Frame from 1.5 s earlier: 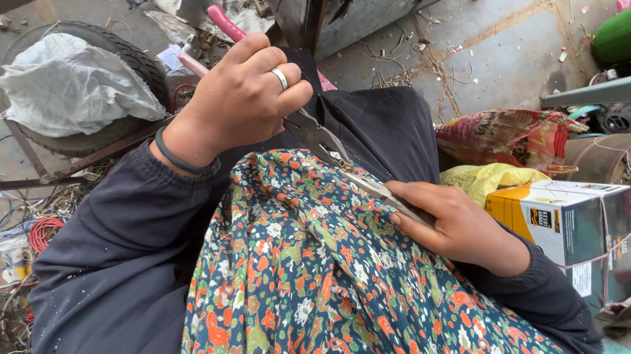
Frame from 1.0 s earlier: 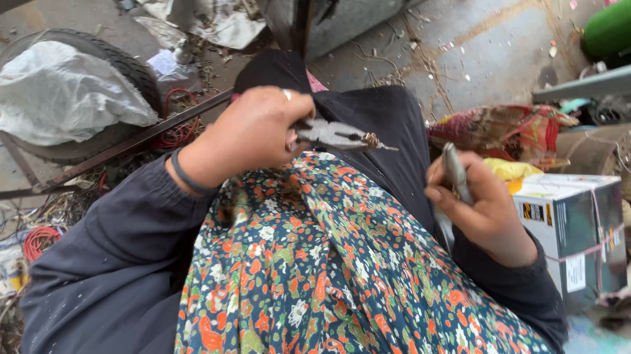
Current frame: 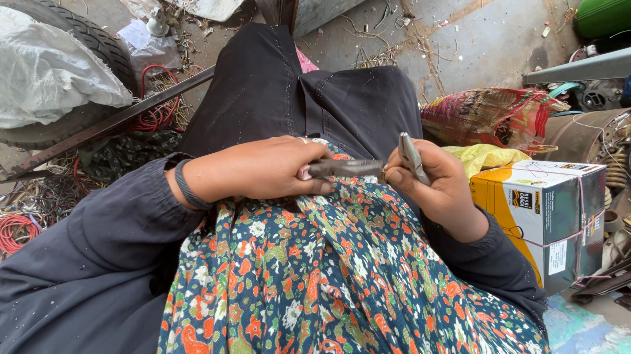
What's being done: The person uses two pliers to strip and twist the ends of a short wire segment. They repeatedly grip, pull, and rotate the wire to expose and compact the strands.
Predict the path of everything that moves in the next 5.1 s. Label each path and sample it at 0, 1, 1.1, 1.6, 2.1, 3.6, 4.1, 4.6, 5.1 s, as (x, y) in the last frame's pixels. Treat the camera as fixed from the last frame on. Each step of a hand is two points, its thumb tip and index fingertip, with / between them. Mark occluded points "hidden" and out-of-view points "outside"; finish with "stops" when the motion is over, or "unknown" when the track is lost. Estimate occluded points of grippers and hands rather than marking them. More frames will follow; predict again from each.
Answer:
dark pliers with pink handles: (323, 169) (331, 167) (332, 166) (332, 166) (332, 167) (331, 163) (318, 125) (318, 154) (308, 149)
silver long-nose pliers: (415, 164) (423, 148) (424, 146) (422, 144) (420, 150) (417, 144) (417, 127) (406, 144) (359, 149)
short wire segment: (383, 171) (389, 161) (390, 159) (390, 159) (389, 162) (389, 158) (374, 98) (375, 138) (355, 127)
left hand: (328, 193)/(318, 173) (337, 190)/(343, 157) (334, 188)/(328, 167) (336, 190)/(339, 163) (334, 190)/(347, 154) (338, 185)/(310, 167) (333, 145)/(297, 144) (329, 179)/(307, 172) (321, 177)/(305, 171)
right hand: (391, 177)/(394, 175) (398, 159)/(397, 158) (398, 159)/(398, 157) (398, 157)/(397, 156) (395, 160)/(397, 161) (398, 156)/(395, 156) (438, 141)/(397, 139) (399, 170)/(393, 145) (363, 169)/(358, 158)

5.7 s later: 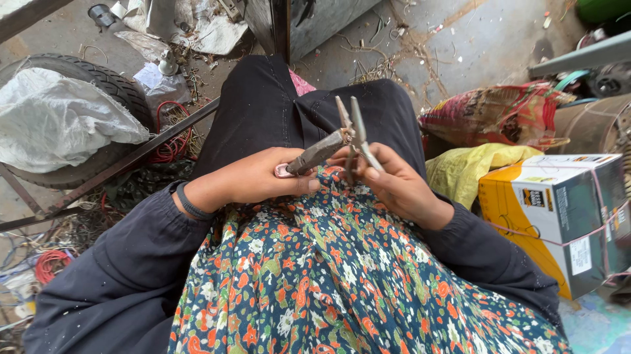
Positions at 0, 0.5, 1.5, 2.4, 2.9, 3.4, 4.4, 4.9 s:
dark pliers with pink handles: (304, 162) (315, 166) (320, 166) (325, 182) (325, 185) (320, 189) (295, 132) (325, 163)
silver long-nose pliers: (357, 144) (381, 145) (384, 148) (397, 171) (401, 176) (401, 176) (417, 111) (423, 144)
short wire segment: (347, 136) (368, 143) (373, 144) (380, 167) (379, 176) (374, 181) (408, 111) (407, 137)
left hand: (317, 187)/(306, 186) (321, 189)/(315, 185) (328, 188)/(311, 184) (324, 203)/(312, 196) (323, 207)/(314, 202) (316, 219)/(303, 216) (306, 151)/(324, 137) (332, 188)/(325, 184)
right hand: (368, 167)/(349, 155) (393, 176)/(379, 162) (385, 183)/(379, 164) (380, 190)/(401, 173) (396, 176)/(418, 163) (415, 158)/(434, 157) (393, 141)/(394, 145) (398, 167)/(401, 160)

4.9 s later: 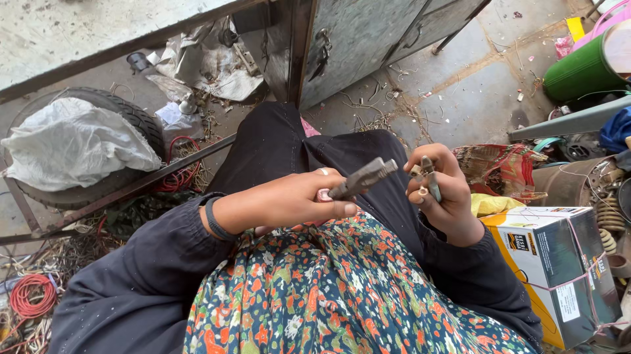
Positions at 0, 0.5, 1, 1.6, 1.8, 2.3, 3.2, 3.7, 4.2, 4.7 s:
dark pliers with pink handles: (345, 190) (350, 203) (351, 218) (353, 226) (353, 227) (357, 234) (350, 226) (346, 223) (347, 222) (336, 195)
silver long-nose pliers: (431, 179) (419, 191) (425, 212) (433, 228) (433, 227) (433, 244) (425, 231) (421, 225) (419, 217) (456, 176)
short wire segment: (417, 172) (400, 186) (404, 211) (404, 227) (404, 227) (407, 243) (400, 230) (396, 226) (394, 222) (386, 182)
left hand: (352, 211)/(342, 210) (358, 228)/(365, 204) (358, 242)/(371, 215) (360, 245)/(348, 229) (361, 243)/(349, 228) (349, 241)/(351, 229) (342, 232)/(337, 226) (336, 229)/(333, 224) (338, 227)/(335, 219) (342, 211)/(336, 204)
right hand: (410, 196)/(411, 192) (401, 200)/(424, 189) (420, 198)/(441, 194) (424, 206)/(434, 205) (426, 210)/(429, 203) (452, 224)/(435, 211) (439, 201)/(427, 189) (432, 195)/(426, 186) (424, 186)/(422, 174) (434, 178)/(428, 158)

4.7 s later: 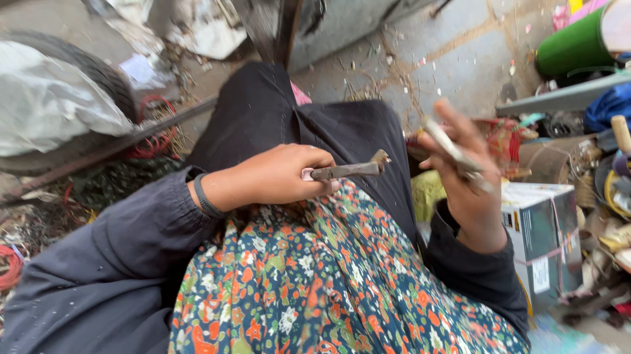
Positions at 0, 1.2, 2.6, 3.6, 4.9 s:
dark pliers with pink handles: (327, 173) (335, 182) (341, 192) (338, 164) (310, 138)
silver long-nose pliers: (456, 155) (464, 126) (471, 133) (478, 123) (378, 159)
short wire segment: (381, 159) (387, 154) (399, 174) (388, 132) (356, 109)
left hand: (334, 190)/(327, 182) (349, 209)/(336, 211) (348, 218)/(328, 212) (348, 194)/(338, 195) (339, 149)/(317, 142)
right hand: (432, 157)/(427, 135) (405, 144)/(386, 145) (419, 167)/(382, 148) (419, 147)/(396, 118) (352, 188)/(353, 179)

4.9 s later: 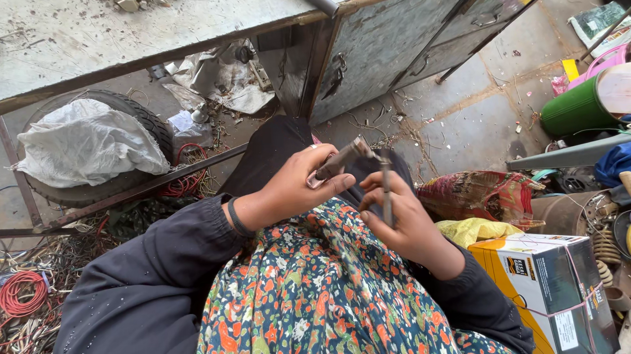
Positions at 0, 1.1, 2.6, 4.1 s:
dark pliers with pink handles: (326, 171) (317, 154) (330, 192) (339, 188)
silver long-nose pliers: (386, 192) (411, 173) (392, 201) (387, 188)
short wire segment: (367, 148) (322, 115) (356, 186) (379, 167)
left hand: (351, 181)/(332, 175) (350, 166)/(335, 171) (349, 200)/(348, 181) (356, 201)/(338, 200)
right hand: (363, 218)/(364, 210) (397, 202)/(400, 190) (374, 202)/(393, 168) (387, 215)/(393, 177)

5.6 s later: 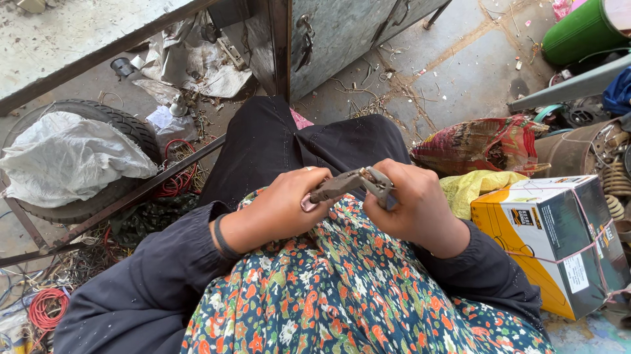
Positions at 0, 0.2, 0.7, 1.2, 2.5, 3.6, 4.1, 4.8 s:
dark pliers with pink handles: (323, 192) (322, 190) (316, 222) (310, 159) (299, 175) (299, 218) (313, 188) (314, 202)
silver long-nose pliers: (380, 187) (383, 183) (384, 220) (393, 176) (369, 186) (364, 221) (379, 208) (382, 205)
short wire segment: (364, 175) (366, 171) (372, 214) (353, 127) (356, 179) (334, 224) hidden hidden
left hand: (332, 201)/(324, 195) (330, 202)/(320, 198) (318, 251)/(311, 247) (329, 179)/(318, 180) (292, 185)/(283, 162) (293, 241)/(289, 236) (328, 210)/(311, 203) (324, 222)/(327, 196)
right hand: (369, 190)/(372, 179) (375, 190)/(374, 175) (378, 205)/(377, 186) (394, 191)/(406, 148) (365, 206)/(380, 197) (371, 230)/(380, 211) (379, 221)/(388, 201) (382, 216)/(393, 202)

